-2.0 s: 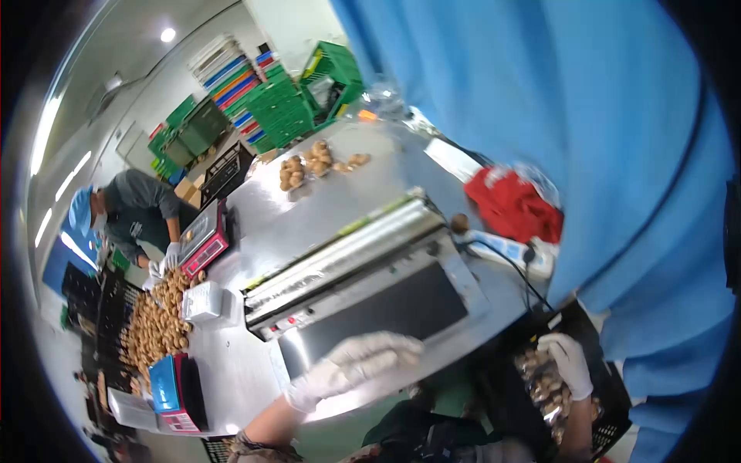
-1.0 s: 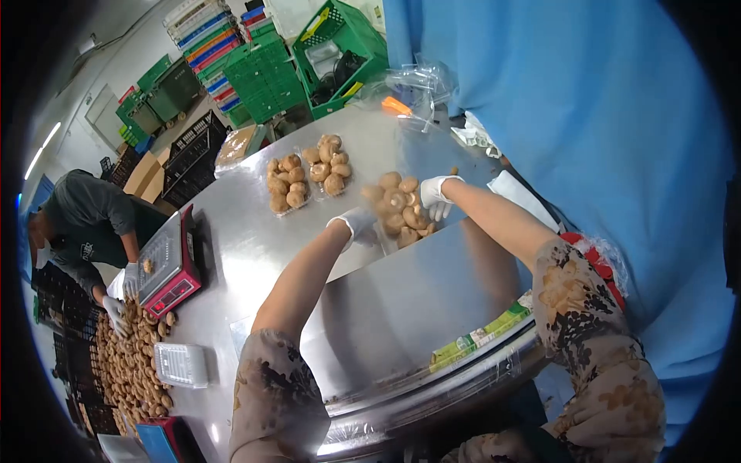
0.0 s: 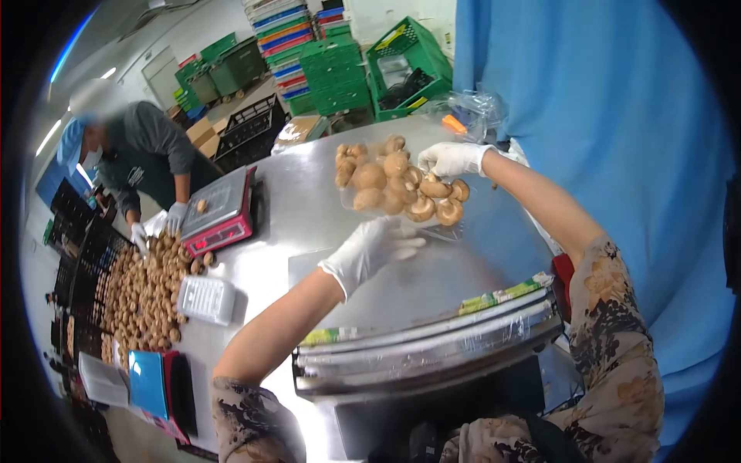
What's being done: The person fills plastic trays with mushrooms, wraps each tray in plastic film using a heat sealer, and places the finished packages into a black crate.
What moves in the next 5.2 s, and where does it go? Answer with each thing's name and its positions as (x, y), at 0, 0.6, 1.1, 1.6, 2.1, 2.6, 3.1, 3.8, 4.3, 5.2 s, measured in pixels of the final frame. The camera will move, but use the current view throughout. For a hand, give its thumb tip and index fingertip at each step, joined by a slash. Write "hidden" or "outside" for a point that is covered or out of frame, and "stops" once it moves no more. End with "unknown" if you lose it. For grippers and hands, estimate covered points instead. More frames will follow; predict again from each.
clear plastic tray of mushrooms: (408, 194) (402, 285) (402, 284) (402, 284) (402, 284) (402, 284) (415, 296) (418, 295) (436, 396) (443, 404)
clear plastic wrapping film: (428, 346) (428, 346) (428, 346) (423, 353) (394, 291) (401, 271) (415, 293) (418, 297) (434, 383) (435, 348)
left hand: (396, 218)/(407, 225) (319, 321)/(331, 313) (327, 368)/(314, 375) (329, 367)/(329, 376) (194, 264)/(215, 230) (345, 256)/(356, 253) (341, 288)/(348, 298) (331, 288)/(347, 298) (347, 398)/(370, 401) (373, 405)/(367, 396)
right hand: (436, 178)/(428, 175) (416, 250)/(405, 250) (521, 274)/(530, 269) (527, 329)/(532, 342) (615, 206)/(591, 217) (461, 239)/(452, 242) (483, 253)/(467, 260) (500, 252)/(501, 262) (531, 349)/(523, 367) (502, 369)/(510, 364)

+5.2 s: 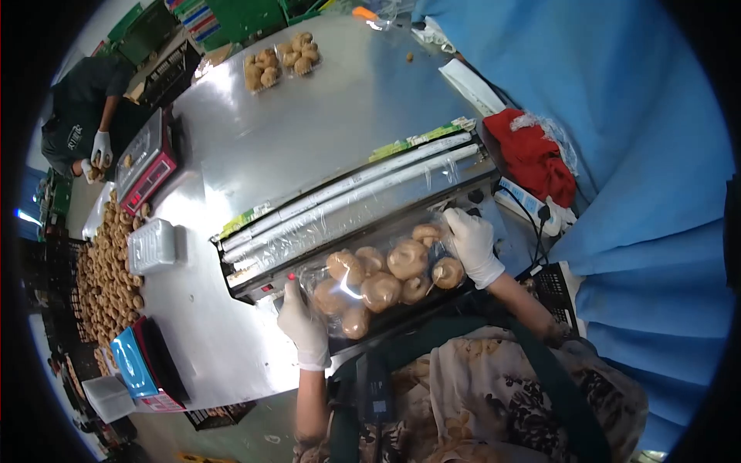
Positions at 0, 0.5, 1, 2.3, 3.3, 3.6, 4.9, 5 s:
clear plastic tray of mushrooms: (384, 278) (415, 324) (444, 361) (503, 328) hidden hidden hidden hidden
clear plastic tray of mushrooms: (262, 69) (262, 69) (262, 69) (262, 69) (262, 69) (262, 69) (230, 117) (230, 117)
left hand: (307, 291)/(299, 282) (388, 317)/(413, 312) (401, 307)/(424, 307) (481, 350)/(473, 349) (235, 109)/(241, 105) (260, 106)/(260, 95) (221, 145)/(219, 150) (223, 148)/(223, 157)
right hand: (439, 227)/(447, 220) (460, 326)/(446, 301) (498, 345)/(491, 341) (520, 326)/(517, 332) (527, 327)/(524, 325) (534, 332)/(530, 331) (297, 72)/(300, 73) (299, 77)/(302, 77)

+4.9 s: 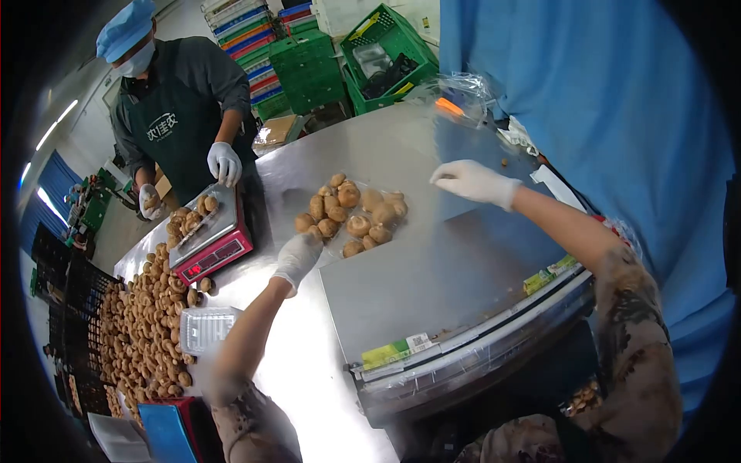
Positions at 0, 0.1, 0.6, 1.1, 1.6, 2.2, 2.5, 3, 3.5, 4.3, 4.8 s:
clear plastic tray of mushrooms: (375, 222) (375, 222) (376, 221) (399, 174) (478, 270) (473, 274) (473, 274) (473, 274) (473, 274) (474, 277) (519, 401)
clear plastic tray of mushrooms: (326, 208) (387, 202) stops
clear plastic wrapping film: (480, 343) (480, 343) (480, 343) (480, 343) (480, 343) (491, 339) (488, 334) (555, 320) (457, 268) (465, 276) (511, 363)
left hand: (324, 243)/(319, 247) (328, 248)/(326, 258) (348, 246)/(353, 251) (352, 192)/(352, 203) (409, 285)/(406, 298) (411, 397)/(388, 402) (415, 384)/(404, 390) (272, 444)/(329, 445) (403, 255)/(407, 250) (387, 294)/(397, 297) (440, 435)/(446, 433)
right hand: (443, 185)/(440, 184) (428, 184)/(426, 184) (417, 189)/(419, 193) (463, 154)/(466, 157) (542, 257)/(543, 255) (585, 299)/(592, 293) (574, 296)/(574, 301) (689, 239)/(686, 264) (519, 219)/(509, 218) (541, 223)/(536, 231) (583, 344)/(580, 356)

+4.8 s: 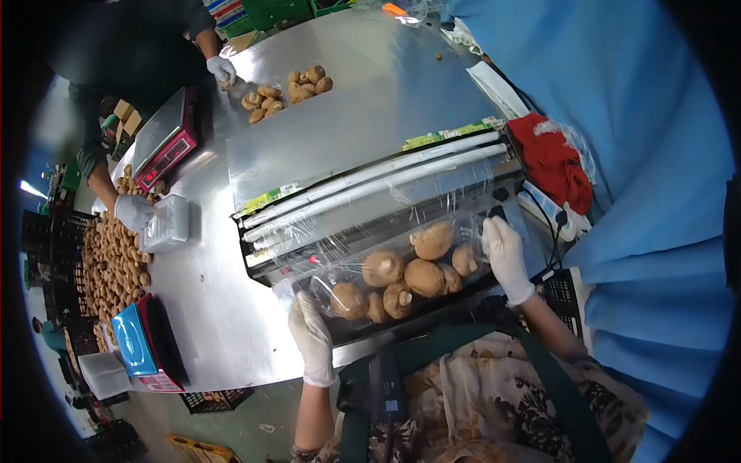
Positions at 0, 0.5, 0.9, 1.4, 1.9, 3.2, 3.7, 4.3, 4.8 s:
clear plastic tray of mushrooms: (401, 275) (394, 276) (446, 344) (536, 381) (516, 377) hidden hidden hidden hidden
clear plastic tray of mushrooms: (263, 103) (263, 103) (263, 103) hidden hidden (268, 110) (235, 145) (228, 161) (226, 113)
clear plastic wrapping film: (388, 226) (360, 200) stops
left hand: (308, 294)/(323, 300) (302, 274)/(306, 268) (384, 314)/(403, 316) (550, 365)/(548, 369) (488, 372)/(488, 367) (254, 129)/(255, 131) (218, 154)/(222, 150) (220, 195)/(220, 201) (193, 159)/(192, 162)
right hand: (485, 225)/(484, 242) (456, 228)/(455, 216) (529, 296)/(521, 289) (553, 362)/(546, 357) (528, 375)/(526, 374) (541, 225)/(532, 221) (257, 84)/(260, 89) (265, 120)/(267, 121) (286, 72)/(285, 74)

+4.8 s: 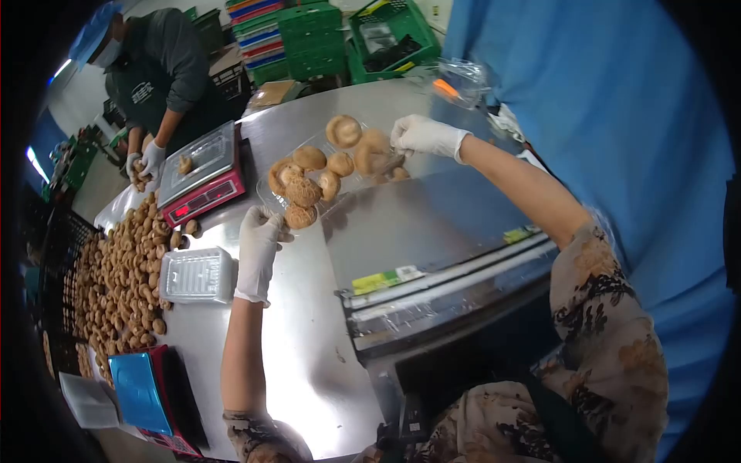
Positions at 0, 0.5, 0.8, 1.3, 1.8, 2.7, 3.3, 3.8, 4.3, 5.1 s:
clear plastic tray of mushrooms: (330, 171) (448, 211) (469, 219) (465, 220) stops
clear plastic wrapping film: (452, 295) (452, 295) (452, 295) (452, 295) (452, 295) (452, 295) (452, 295) (452, 295) (463, 280) (437, 215)
left hand: (280, 214)/(276, 218) (395, 232)/(388, 236) (408, 229)/(391, 228) (425, 212)/(422, 190) (428, 218)/(431, 203) (436, 224)/(434, 187) (427, 213)/(424, 190) (431, 218)/(411, 176) (415, 313)/(397, 318) (404, 182)/(402, 181)
right hand: (396, 144)/(394, 146) (507, 208)/(506, 209) (509, 183)/(506, 170) (496, 198)/(492, 178) (498, 203)/(494, 192) (561, 328)/(543, 322) (459, 236)/(451, 221) (551, 221)/(544, 207) (543, 257)/(548, 261) (498, 162)/(486, 167)

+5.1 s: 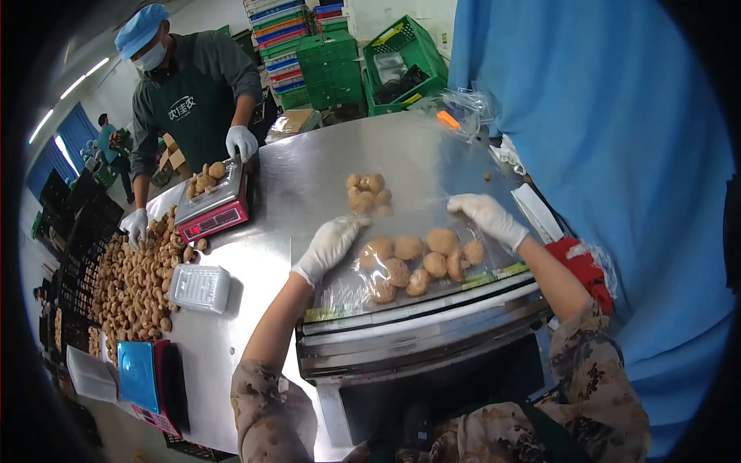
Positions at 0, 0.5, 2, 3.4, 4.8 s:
clear plastic tray of mushrooms: (418, 263) (418, 262) (422, 264) (438, 395) (539, 456)
clear plastic wrapping film: (408, 255) (417, 262) (421, 265) (448, 312) (448, 312)
left hand: (363, 224)/(367, 223) (354, 236)/(366, 242) (354, 250)/(359, 265) (376, 389)/(380, 374) (563, 428)/(557, 425)
right hand: (463, 203)/(452, 209) (476, 210)/(470, 224) (489, 215)/(486, 233) (505, 358)/(503, 363) (568, 442)/(560, 445)

